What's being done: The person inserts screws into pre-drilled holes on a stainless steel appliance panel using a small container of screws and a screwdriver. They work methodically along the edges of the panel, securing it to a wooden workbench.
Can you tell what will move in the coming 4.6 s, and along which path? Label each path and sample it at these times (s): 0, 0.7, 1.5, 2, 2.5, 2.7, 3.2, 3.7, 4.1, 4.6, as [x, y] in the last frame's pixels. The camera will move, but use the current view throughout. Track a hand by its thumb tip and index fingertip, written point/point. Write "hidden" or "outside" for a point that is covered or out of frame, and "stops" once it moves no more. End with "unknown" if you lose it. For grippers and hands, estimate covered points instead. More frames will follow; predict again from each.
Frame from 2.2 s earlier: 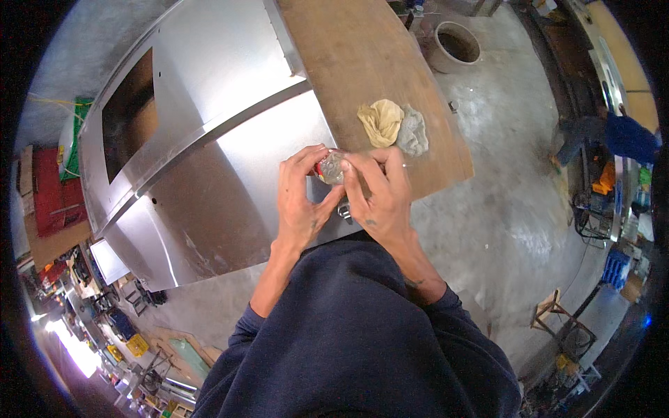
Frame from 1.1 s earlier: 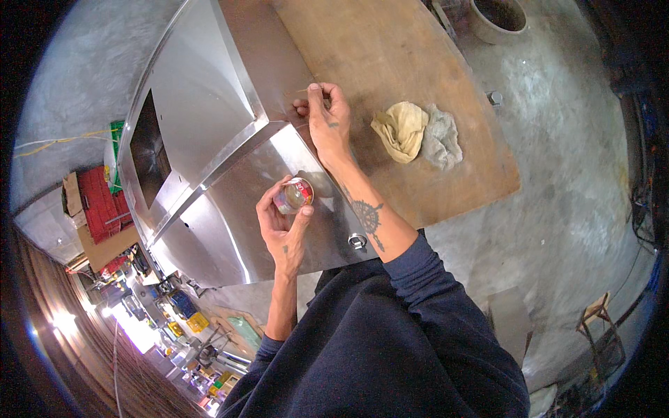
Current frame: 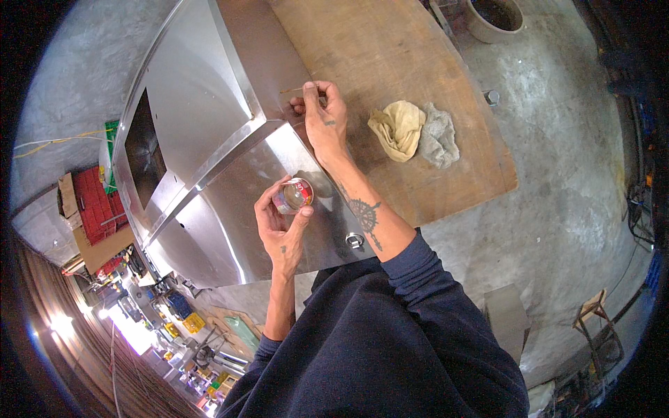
small red and silver cut can: [295, 194] [295, 195] [274, 215] [236, 268] [249, 280] [268, 278] [332, 314] [363, 338] stops
thin applicator stick: [294, 91] [294, 90] [288, 213] [241, 273] [249, 282] [265, 280] [360, 237] [361, 227] stops
left hand: [312, 208]/[276, 183] [312, 208]/[277, 184] [292, 223]/[256, 206] [253, 271]/[222, 265] [262, 280]/[232, 277] [284, 280]/[250, 275] [344, 308]/[321, 315] [371, 332]/[354, 341] stops
right hand: [307, 84]/[304, 88] [308, 82]/[305, 88] [298, 211]/[304, 205] [248, 278]/[246, 274] [258, 289]/[254, 284] [272, 284]/[271, 280] [362, 232]/[365, 225] [366, 224]/[367, 218] stops

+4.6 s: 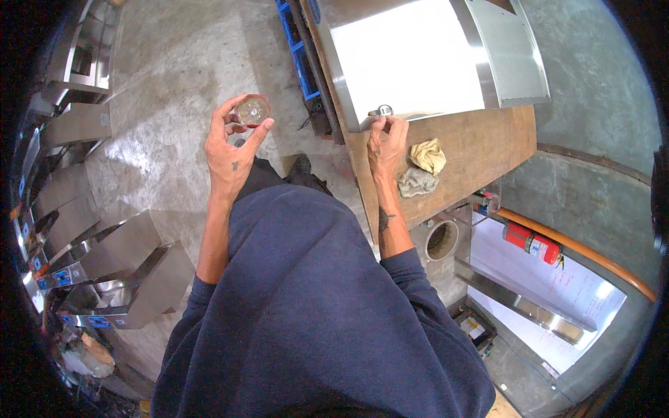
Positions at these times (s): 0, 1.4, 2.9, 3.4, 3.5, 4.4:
small red and silver cut can: [252, 111] [257, 111] [294, 121] [304, 127] [303, 127] [289, 132]
thin applicator stick: [375, 116] [375, 117] [342, 126] [314, 125] [328, 123] [396, 113]
left hand: [268, 121]/[244, 97] [271, 122]/[248, 96] [305, 137]/[287, 102] [307, 146]/[298, 109] [308, 145]/[296, 109] [299, 146]/[283, 114]
right hand: [380, 119]/[385, 119] [380, 120]/[385, 121] [355, 133]/[360, 130] [320, 136]/[328, 125] [341, 132]/[347, 126] [405, 113]/[407, 114]

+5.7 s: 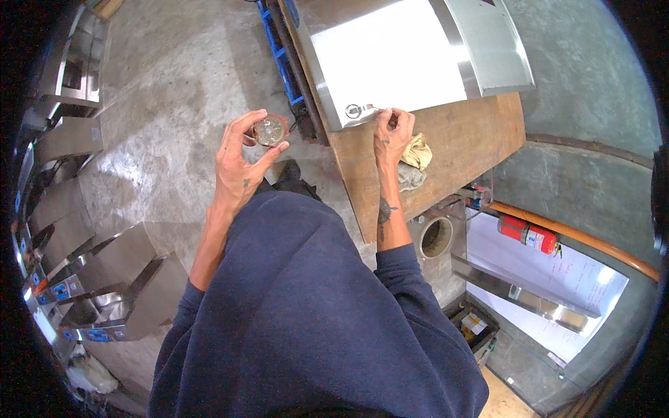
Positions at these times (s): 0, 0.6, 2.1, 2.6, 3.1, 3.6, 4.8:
small red and silver cut can: [270, 131] [272, 128] outside outside outside outside outside
thin applicator stick: [376, 109] [377, 106] outside outside outside outside outside
left hand: [282, 146]/[262, 113] [284, 143]/[265, 111] outside outside outside outside outside
right hand: [386, 110]/[389, 111] [386, 107]/[389, 108] outside outside outside outside outside

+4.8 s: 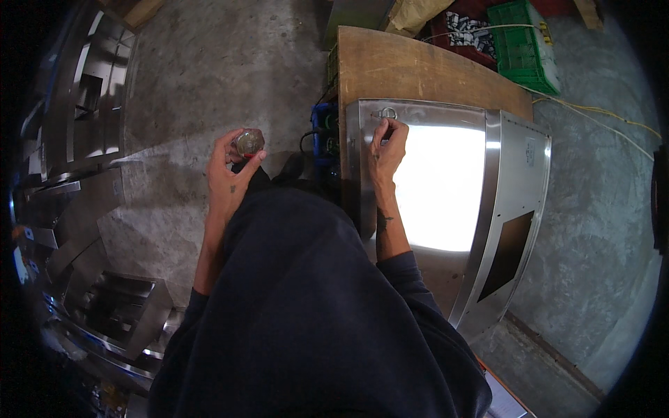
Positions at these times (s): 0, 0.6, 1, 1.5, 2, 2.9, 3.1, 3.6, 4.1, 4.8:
small red and silver cut can: [249, 143] [253, 143] [255, 142] [256, 141] [257, 140] [295, 138] [302, 140] [288, 140] stops
thin applicator stick: [378, 117] [378, 117] [379, 117] [379, 117] [379, 117] [319, 139] [311, 138] [385, 118] [380, 116] [379, 117]
left hand: [261, 153]/[241, 130] [264, 154]/[245, 130] [264, 153]/[246, 129] [266, 153]/[248, 128] [267, 152]/[249, 127] [299, 155]/[291, 120] [302, 159]/[298, 122] [297, 157]/[285, 124] stops
right hand: [382, 122]/[387, 121] [382, 121]/[386, 121] [382, 122]/[387, 121] [383, 121]/[387, 122] [383, 121]/[388, 122] [322, 146]/[330, 138] [316, 145]/[322, 137] [387, 120]/[392, 121] [383, 117]/[388, 119] [382, 118]/[388, 119]

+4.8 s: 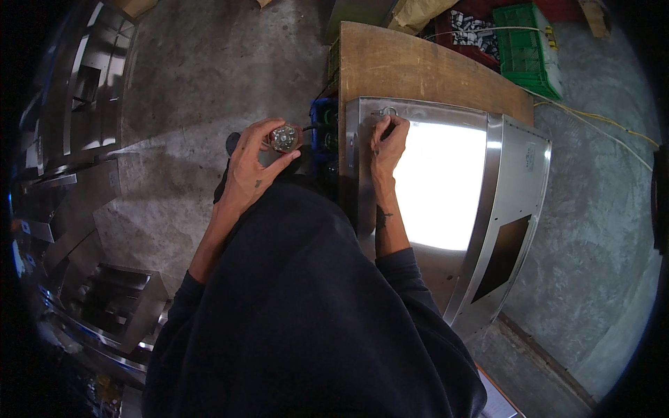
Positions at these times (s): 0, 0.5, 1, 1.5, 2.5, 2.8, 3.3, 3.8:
small red and silver cut can: [284, 138] [284, 138] [282, 139] [286, 140] [295, 135] [299, 131] [304, 129] [297, 131]
thin applicator stick: [379, 115] [381, 115] [407, 116] [407, 110] [393, 111] [386, 117] [314, 124] [414, 121]
left hand: [293, 155]/[281, 121] [292, 154]/[280, 120] [291, 156]/[279, 121] [294, 156]/[284, 121] [303, 152]/[293, 117] [306, 151]/[295, 113] [306, 149]/[305, 109] [304, 149]/[295, 114]
right hand: [383, 116]/[389, 118] [382, 117]/[389, 118] [407, 119]/[412, 119] [415, 117]/[413, 116] [400, 115]/[400, 113] [390, 123]/[391, 121] [322, 133]/[327, 124] [422, 123]/[422, 125]

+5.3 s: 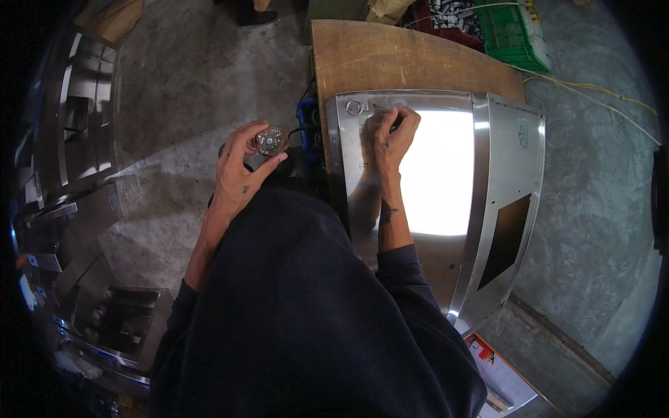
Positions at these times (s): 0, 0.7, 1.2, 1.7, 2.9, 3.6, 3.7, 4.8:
small red and silver cut can: [270, 141] [271, 141] [271, 141] [289, 134] [326, 69] [379, 95] [381, 98] [398, 102]
thin applicator stick: [383, 109] [382, 108] [382, 107] hidden [355, 82] [501, 124] [499, 121] [491, 119]
right hand: [391, 110]/[396, 110] [391, 110]/[395, 111] [390, 109]/[395, 110] [359, 136]/[363, 134] [360, 89]/[370, 87] [512, 134]/[504, 136] [510, 131]/[503, 132] [504, 124]/[498, 130]

